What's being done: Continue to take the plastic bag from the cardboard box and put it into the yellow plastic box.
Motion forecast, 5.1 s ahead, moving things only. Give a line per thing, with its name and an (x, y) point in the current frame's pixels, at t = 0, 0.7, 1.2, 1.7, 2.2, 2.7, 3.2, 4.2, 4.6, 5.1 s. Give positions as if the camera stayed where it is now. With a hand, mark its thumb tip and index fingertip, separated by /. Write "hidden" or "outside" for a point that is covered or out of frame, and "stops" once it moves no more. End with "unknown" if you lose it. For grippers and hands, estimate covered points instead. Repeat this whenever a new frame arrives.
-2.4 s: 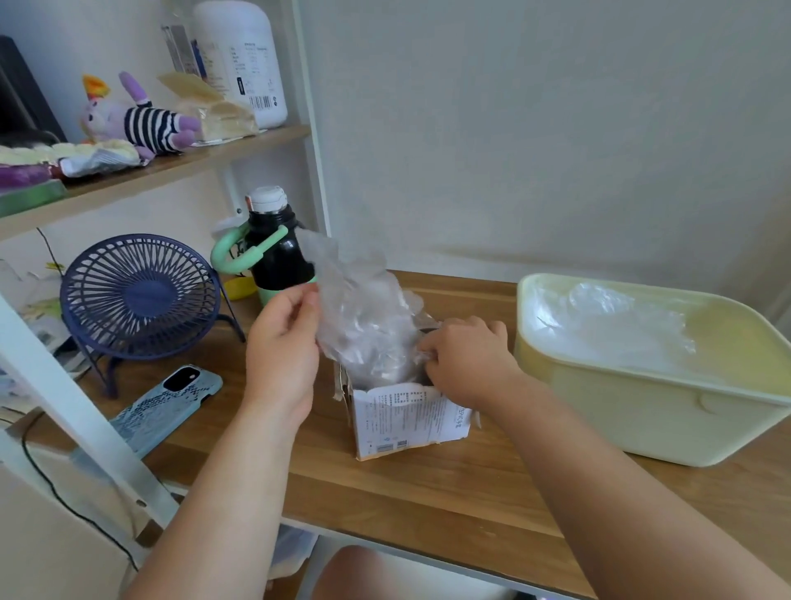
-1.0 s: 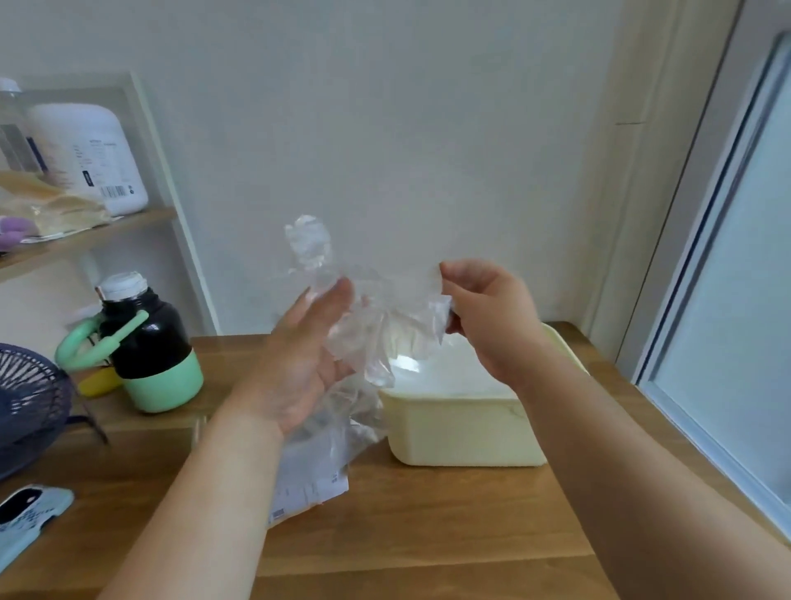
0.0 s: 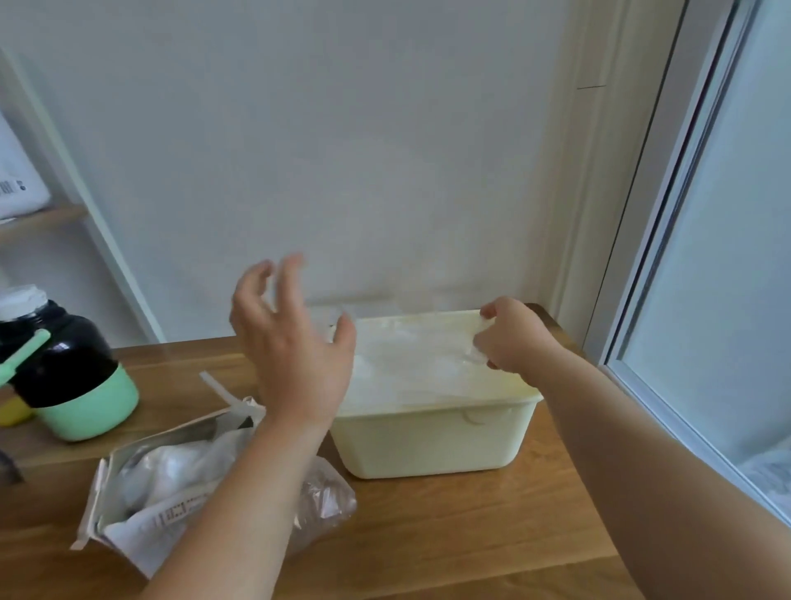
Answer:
clear plastic bag: (408, 356) (430, 360) (419, 362) (343, 398) (343, 398) hidden hidden hidden hidden hidden
clear plastic bag: (311, 495) (311, 495) (311, 495) (311, 495) (296, 396) (385, 344) (429, 362) (398, 364) stops
left hand: (341, 308)/(301, 258) (425, 401)/(423, 345) (381, 387)/(372, 381) (352, 380)/(340, 330) (256, 357)/(262, 377) (268, 295)/(241, 274) (433, 363)/(430, 381) (366, 343)/(375, 339) (224, 439)/(236, 417) (214, 456)/(209, 464)
right hand: (490, 334)/(482, 305) (438, 333)/(430, 332) (474, 398)/(459, 373) (396, 345)/(376, 324) (269, 447)/(293, 423) (435, 307)/(445, 312) (458, 322)/(486, 274) (438, 336)/(427, 315) (271, 411)/(261, 402) (263, 439)/(243, 418)

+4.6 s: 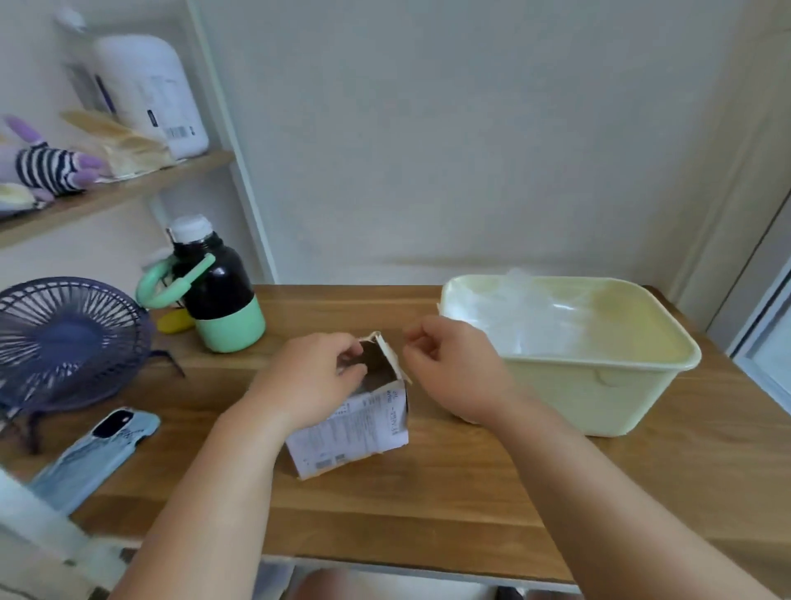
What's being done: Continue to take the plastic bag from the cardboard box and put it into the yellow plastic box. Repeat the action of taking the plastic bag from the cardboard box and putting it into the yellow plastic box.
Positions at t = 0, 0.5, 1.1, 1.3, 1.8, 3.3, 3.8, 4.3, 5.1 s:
clear plastic bag: hidden hidden (317, 357) (306, 335) (311, 320) (533, 257) (531, 309) (549, 313) (504, 316)
left hand: (363, 361)/(369, 345) (347, 376)/(339, 384) (309, 320)/(318, 312) (286, 296)/(294, 289) (268, 262)/(303, 263) (480, 272)/(476, 262) (446, 239)/(411, 192) (528, 360)/(527, 321) (446, 290)/(456, 283)
right hand: (407, 342)/(396, 334) (391, 368)/(371, 349) (383, 367)/(367, 363) (345, 362)/(358, 385) (337, 327)/(342, 307) (561, 280)/(566, 267) (604, 300)/(604, 280) (555, 342)/(544, 300) (499, 285)/(488, 268)

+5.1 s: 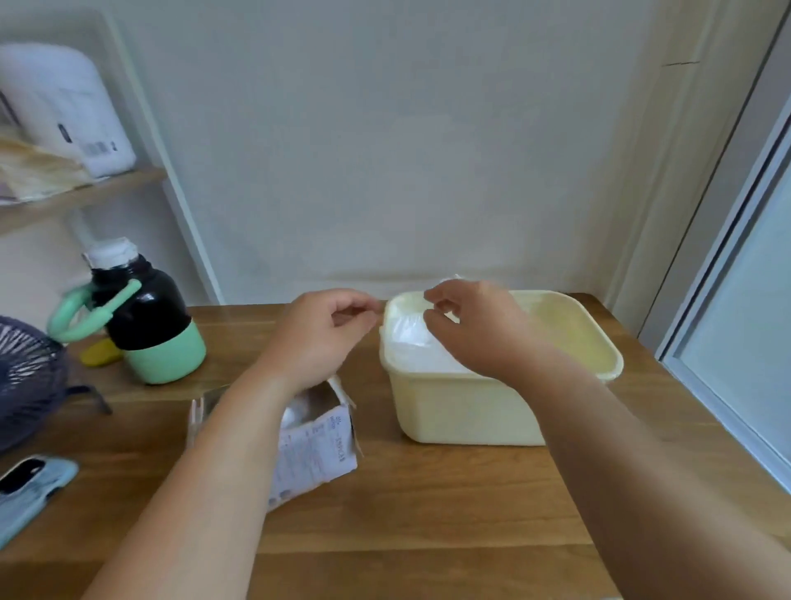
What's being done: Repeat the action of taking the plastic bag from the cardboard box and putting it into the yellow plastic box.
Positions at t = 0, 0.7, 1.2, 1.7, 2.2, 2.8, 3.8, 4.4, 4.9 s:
clear plastic bag: hidden hidden (213, 340) (328, 355) (380, 314) (433, 301) (469, 339) stops
left hand: (377, 314)/(388, 306) (277, 397)/(262, 433) (162, 293)/(180, 281) (320, 289)/(338, 292) (345, 266)/(369, 263) (413, 243)/(386, 259) (463, 369)/(472, 349) (453, 312)/(454, 307) (290, 395)/(306, 384)
right hand: (429, 308)/(420, 289) (323, 394)/(296, 377) (269, 395)/(265, 371) (371, 321)/(328, 241) (401, 307)/(421, 290) (477, 297)/(480, 251) (483, 351)/(479, 314) (493, 322)/(486, 291) (320, 371)/(306, 353)

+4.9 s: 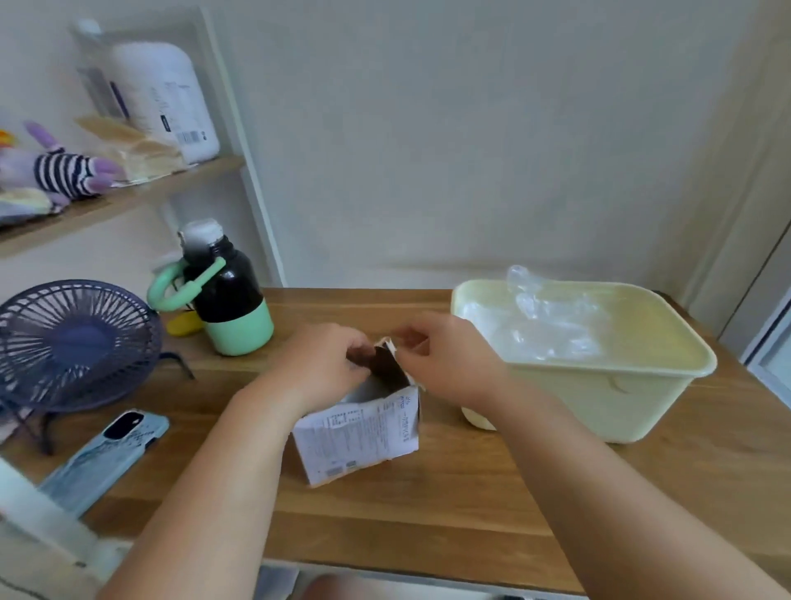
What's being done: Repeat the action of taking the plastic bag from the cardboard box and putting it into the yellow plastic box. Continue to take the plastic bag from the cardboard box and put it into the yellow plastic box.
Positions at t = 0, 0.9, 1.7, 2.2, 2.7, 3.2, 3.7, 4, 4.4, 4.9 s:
clear plastic bag: hidden (345, 300) (535, 323) (509, 298) (544, 320) (537, 289) (549, 330) (546, 340) (540, 327) (540, 327)
left hand: (367, 368)/(381, 360) (303, 257)/(312, 256) (475, 294)/(468, 270) (471, 265)/(481, 270) (493, 240)/(516, 250) (459, 248)/(431, 210) (547, 361)/(541, 322) (524, 381)/(534, 359) (535, 330)/(524, 290) (369, 378)/(389, 364)
right hand: (398, 347)/(384, 329) (356, 325)/(398, 249) (561, 260)/(557, 278) (499, 270)/(523, 219) (558, 263)/(563, 274) (598, 266)/(598, 267) (603, 296)/(602, 246) (571, 377)/(556, 337) (577, 318)/(571, 284) (408, 341)/(395, 327)

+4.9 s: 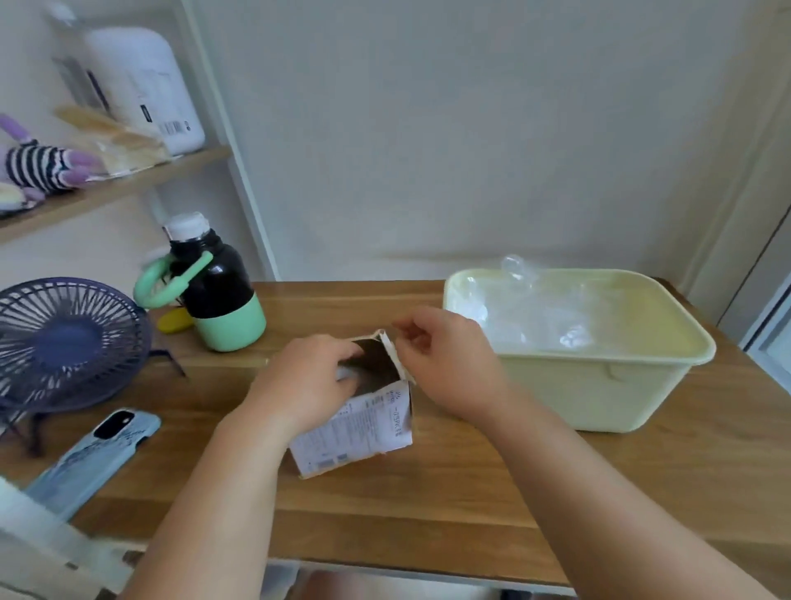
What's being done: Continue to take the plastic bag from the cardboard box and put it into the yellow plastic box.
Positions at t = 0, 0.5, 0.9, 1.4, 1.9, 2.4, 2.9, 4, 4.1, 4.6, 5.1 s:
clear plastic bag: hidden hidden (334, 372) (250, 319) (309, 302) (439, 308) (529, 240) (564, 318) (567, 320) (519, 310) (519, 310)
left hand: (359, 372)/(381, 357) (349, 360)/(340, 391) (338, 349)/(352, 344) (199, 270)/(217, 262) (280, 272)/(290, 261) (454, 285)/(411, 233) (433, 262)/(431, 253) (528, 364)/(550, 340) (531, 363)/(546, 341) (462, 285)/(471, 277) (346, 361)/(351, 336)
right hand: (398, 333)/(385, 320) (389, 368)/(359, 341) (378, 371)/(367, 316) (350, 340)/(351, 313) (391, 252)/(369, 283) (453, 294)/(442, 286) (563, 266)/(575, 268) (571, 368)/(560, 336) (573, 369)/(562, 338) (520, 273)/(511, 253) (378, 361)/(355, 343)

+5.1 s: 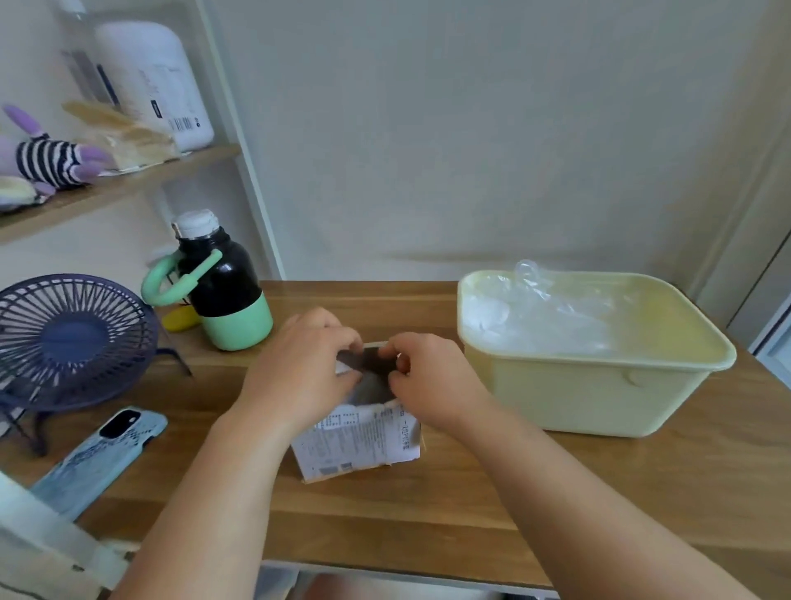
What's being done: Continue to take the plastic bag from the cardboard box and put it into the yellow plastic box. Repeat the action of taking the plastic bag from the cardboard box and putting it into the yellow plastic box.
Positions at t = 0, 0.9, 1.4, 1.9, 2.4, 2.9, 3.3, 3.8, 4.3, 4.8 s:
clear plastic bag: hidden (351, 309) (454, 298) (525, 293) (559, 291) (585, 315) (582, 312) (564, 337) (542, 316) (542, 316)
left hand: (363, 363)/(368, 338) (327, 254)/(337, 252) (427, 267)/(458, 266) (453, 234)/(487, 257) (475, 256)/(477, 261) (559, 296)/(588, 303) (565, 342)/(534, 305) (528, 360)/(534, 340) (492, 289)/(480, 277) (365, 373)/(375, 350)
right hand: (395, 364)/(371, 345) (378, 298)/(423, 210) (563, 232)/(500, 243) (554, 273)/(546, 275) (619, 246)/(621, 254) (616, 285)/(623, 285) (616, 300)/(628, 261) (589, 371)/(585, 348) (575, 287)/(566, 263) (392, 362)/(380, 339)

